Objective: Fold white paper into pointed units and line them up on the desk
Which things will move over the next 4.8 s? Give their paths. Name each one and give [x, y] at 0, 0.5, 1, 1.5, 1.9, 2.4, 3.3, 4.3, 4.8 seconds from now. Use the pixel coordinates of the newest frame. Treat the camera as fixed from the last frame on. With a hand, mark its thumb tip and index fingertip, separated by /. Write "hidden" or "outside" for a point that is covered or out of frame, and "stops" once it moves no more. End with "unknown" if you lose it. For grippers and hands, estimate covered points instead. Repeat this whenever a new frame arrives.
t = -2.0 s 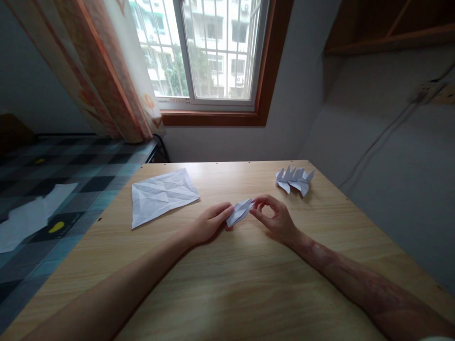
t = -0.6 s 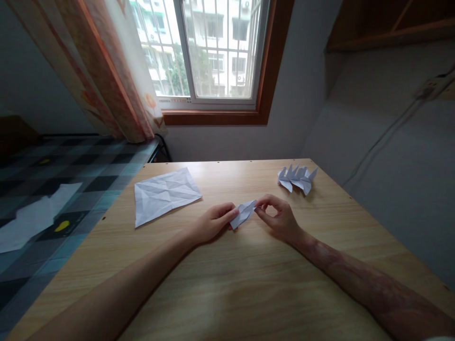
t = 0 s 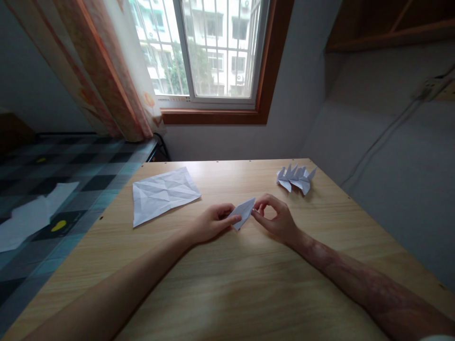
left hand: [243, 218]/[236, 224] [243, 220]/[236, 224] [243, 220]/[243, 217] [244, 223]/[238, 214] [240, 215]/[237, 213] [242, 223]/[243, 215] [240, 215]/[238, 214] [237, 218]/[240, 217] [238, 221]/[238, 222]
right hand: [253, 211]/[256, 212] [253, 208]/[255, 206] [255, 207]/[257, 207] [255, 211]/[254, 205] [255, 211]/[252, 204] [254, 208]/[254, 206] [249, 212]/[248, 209] [248, 222]/[248, 214] [244, 223]/[241, 216]

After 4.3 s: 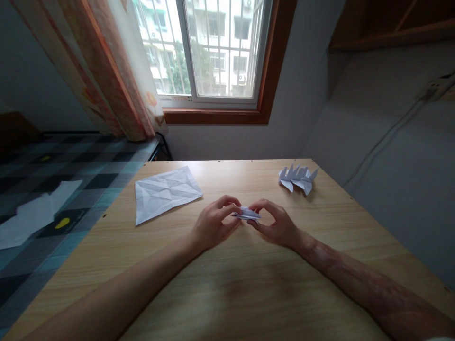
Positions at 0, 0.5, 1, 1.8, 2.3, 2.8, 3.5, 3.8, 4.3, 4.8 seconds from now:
white origami crane: [246, 214] [250, 217] [246, 212] [247, 220] [246, 211] [241, 202] [247, 206] [247, 208] stops
left hand: [239, 217]/[243, 216] [240, 219]/[240, 221] [245, 222]/[241, 223] [243, 221]/[231, 231] [242, 222]/[237, 223] [236, 213]/[234, 215] [241, 218]/[242, 219] [243, 217]/[241, 223] [242, 217]/[239, 222] [241, 218]/[237, 224]
right hand: [250, 221]/[250, 213] [247, 222]/[243, 215] [251, 216]/[252, 220] [254, 209]/[255, 219] [255, 210]/[255, 201] [253, 219]/[250, 220] [258, 210]/[258, 203] [260, 210]/[260, 199] [260, 207]/[259, 200] [258, 207]/[258, 207]

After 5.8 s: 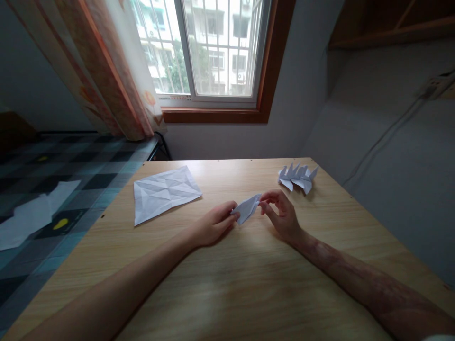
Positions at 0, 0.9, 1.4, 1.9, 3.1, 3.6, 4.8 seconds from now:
left hand: [240, 215]/[235, 221] [238, 212]/[236, 219] [240, 217]/[237, 222] [241, 214]/[238, 218] [244, 217]/[244, 219] [243, 217]/[251, 217] [246, 222]/[243, 224]
right hand: [261, 204]/[262, 202] [259, 205]/[259, 205] [260, 202]/[258, 204] [256, 211]/[255, 212] [249, 221]/[255, 220] [247, 222]/[252, 220] [251, 217]/[251, 202]

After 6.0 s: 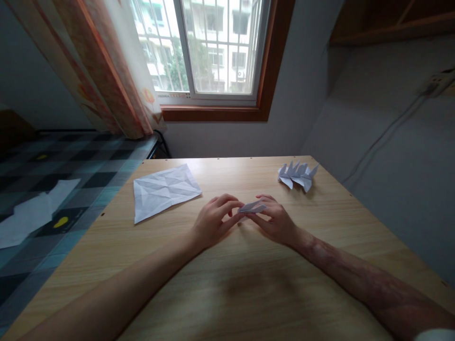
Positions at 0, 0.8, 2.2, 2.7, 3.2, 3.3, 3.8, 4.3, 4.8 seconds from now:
white origami crane: [251, 208] [246, 209] [244, 203] [246, 206] [246, 204] [245, 205] [246, 203] [244, 200] [252, 189]
left hand: [243, 215]/[245, 208] [246, 215]/[243, 217] [246, 214]/[241, 212] [244, 219]/[245, 212] [239, 211]/[240, 213] [241, 212]/[242, 213] [239, 209]/[239, 209] [236, 207]/[237, 207] [228, 200]/[229, 202]
right hand: [248, 215]/[245, 217] [248, 214]/[253, 223] [245, 221]/[248, 219] [251, 222]/[251, 222] [253, 209]/[249, 210] [251, 210]/[248, 212] [252, 207]/[251, 210] [252, 206]/[251, 210] [266, 190]/[263, 188]

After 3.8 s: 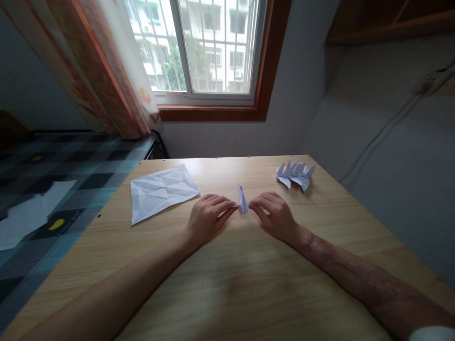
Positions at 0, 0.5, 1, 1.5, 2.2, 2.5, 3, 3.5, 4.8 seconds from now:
white origami crane: [243, 203] [241, 200] [249, 189] [264, 172] [267, 173] stops
creased white paper sheet: [164, 190] [164, 190] [164, 190] [164, 190] [164, 190] [164, 190] [164, 190] [164, 190] [188, 185]
left hand: [237, 209]/[237, 209] [234, 207]/[235, 206] [226, 200]/[227, 202] [230, 207]/[230, 209] [231, 209]/[229, 209] [232, 208]/[229, 209] [232, 208]/[229, 210] [231, 209]/[229, 209] [198, 201]/[194, 208]
right hand: [250, 207]/[249, 210] [250, 206]/[249, 210] [264, 189]/[261, 187] [262, 192]/[266, 176] [258, 201]/[260, 184] [257, 202]/[253, 194] [258, 202]/[260, 186] [254, 207]/[251, 190] [250, 216]/[243, 197]

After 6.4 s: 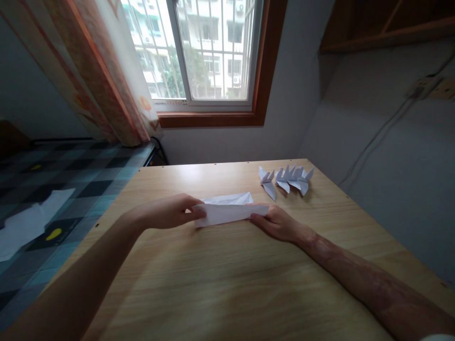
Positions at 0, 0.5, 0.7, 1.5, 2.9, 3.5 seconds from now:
creased white paper sheet: [229, 209] [229, 212] [231, 211] [235, 212] [239, 216] [241, 215]
right hand: [253, 217]/[248, 221] [253, 213]/[256, 184] [256, 213]/[250, 189] [246, 236]/[236, 209] [249, 231]/[246, 204] [260, 227]/[249, 211]

